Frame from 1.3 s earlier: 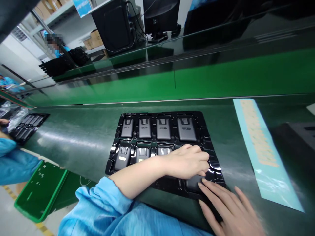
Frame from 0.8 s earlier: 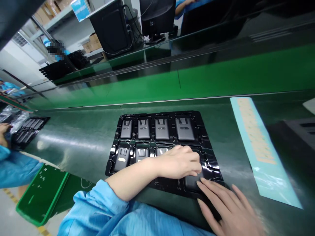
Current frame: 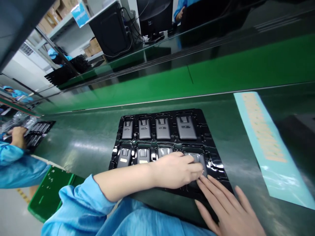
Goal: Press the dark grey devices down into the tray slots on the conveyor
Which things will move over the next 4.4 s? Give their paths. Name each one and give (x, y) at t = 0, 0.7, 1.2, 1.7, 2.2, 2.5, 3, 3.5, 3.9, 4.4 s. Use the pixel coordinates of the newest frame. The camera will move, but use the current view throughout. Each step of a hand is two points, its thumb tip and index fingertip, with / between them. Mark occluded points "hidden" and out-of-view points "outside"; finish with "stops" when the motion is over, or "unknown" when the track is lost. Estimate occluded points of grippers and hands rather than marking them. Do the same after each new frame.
beige tape strip: (201, 176) (204, 172) (205, 174) (207, 177) (210, 182) hidden hidden hidden hidden hidden
left hand: (195, 177)/(198, 173) (205, 176)/(203, 173) (211, 176)/(201, 173) (207, 171)/(198, 170) (203, 170)/(193, 173) (161, 142)/(154, 148) (174, 163)/(173, 161) (173, 163)/(170, 163) (169, 162)/(167, 162) (162, 164)/(166, 163)
right hand: (202, 201)/(195, 181) (215, 206)/(197, 188) (225, 208)/(198, 190) (226, 206)/(197, 190) (212, 204)/(195, 190) (207, 203)/(195, 188) (160, 185)/(156, 174) (162, 183)/(155, 175) (165, 183)/(156, 174) (166, 184)/(155, 175)

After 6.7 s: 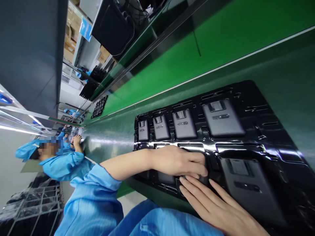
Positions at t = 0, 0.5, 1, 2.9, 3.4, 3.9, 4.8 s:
left hand: (198, 176)/(198, 174) (186, 171)/(180, 170) (161, 163)/(160, 162) (145, 166)/(148, 171) (125, 150)/(131, 161) (124, 151)/(120, 155) (146, 167)/(148, 169)
right hand: (204, 205)/(180, 187) (203, 206)/(181, 187) (182, 202)/(169, 188) unknown

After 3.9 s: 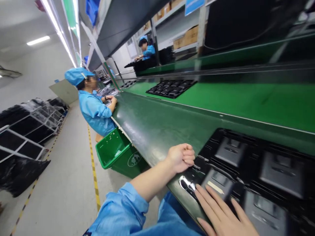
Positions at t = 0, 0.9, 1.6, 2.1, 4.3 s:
black plastic tray of dark grey devices: (281, 197) (281, 197) (281, 197) (281, 197) (170, 133)
beige tape strip: (216, 187) hidden (216, 184) hidden (147, 128)
left hand: (189, 148)/(187, 150) (228, 196)/(223, 196) (212, 181)/(204, 182) (222, 191)/(216, 190) (144, 127)/(147, 129)
right hand: (204, 213)/(192, 192) (210, 215)/(195, 191) (211, 216)/(195, 191) (213, 215)/(197, 191) (183, 159)/(188, 143)

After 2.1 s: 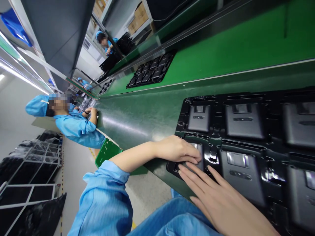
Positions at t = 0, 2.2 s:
black plastic tray of dark grey devices: (261, 149) (147, 124)
left hand: (199, 163)/(197, 163) (121, 130)/(125, 130)
right hand: (193, 193)/(180, 172) (166, 144)/(163, 127)

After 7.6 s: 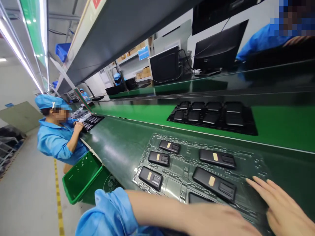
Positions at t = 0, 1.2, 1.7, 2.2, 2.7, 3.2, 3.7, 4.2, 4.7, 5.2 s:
clear plastic tray of black devices: (192, 178) (182, 168) (180, 172) (198, 184) (198, 181) stops
beige tape strip: hidden (181, 135) (181, 135) (181, 135) (195, 143) (209, 151) (225, 159) hidden hidden hidden
left hand: outside (142, 143)/(140, 142) (138, 161)/(138, 161) (174, 159)/(174, 155) (223, 158)/(224, 159) (227, 160)/(224, 161) (223, 158)/(220, 160) (227, 159)/(221, 160) stops
right hand: (265, 200)/(242, 182) (229, 208)/(213, 196) (216, 196)/(214, 175) unknown

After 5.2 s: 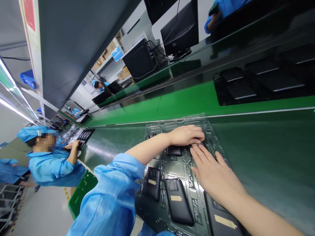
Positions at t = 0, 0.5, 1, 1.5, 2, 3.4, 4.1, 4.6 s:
left hand: (201, 142)/(198, 143) (200, 142)/(196, 142) (203, 143)/(201, 143) (200, 141)/(197, 144) (198, 142)/(195, 142) (197, 139)/(202, 139) (201, 140)/(197, 143) (194, 141)/(188, 143)

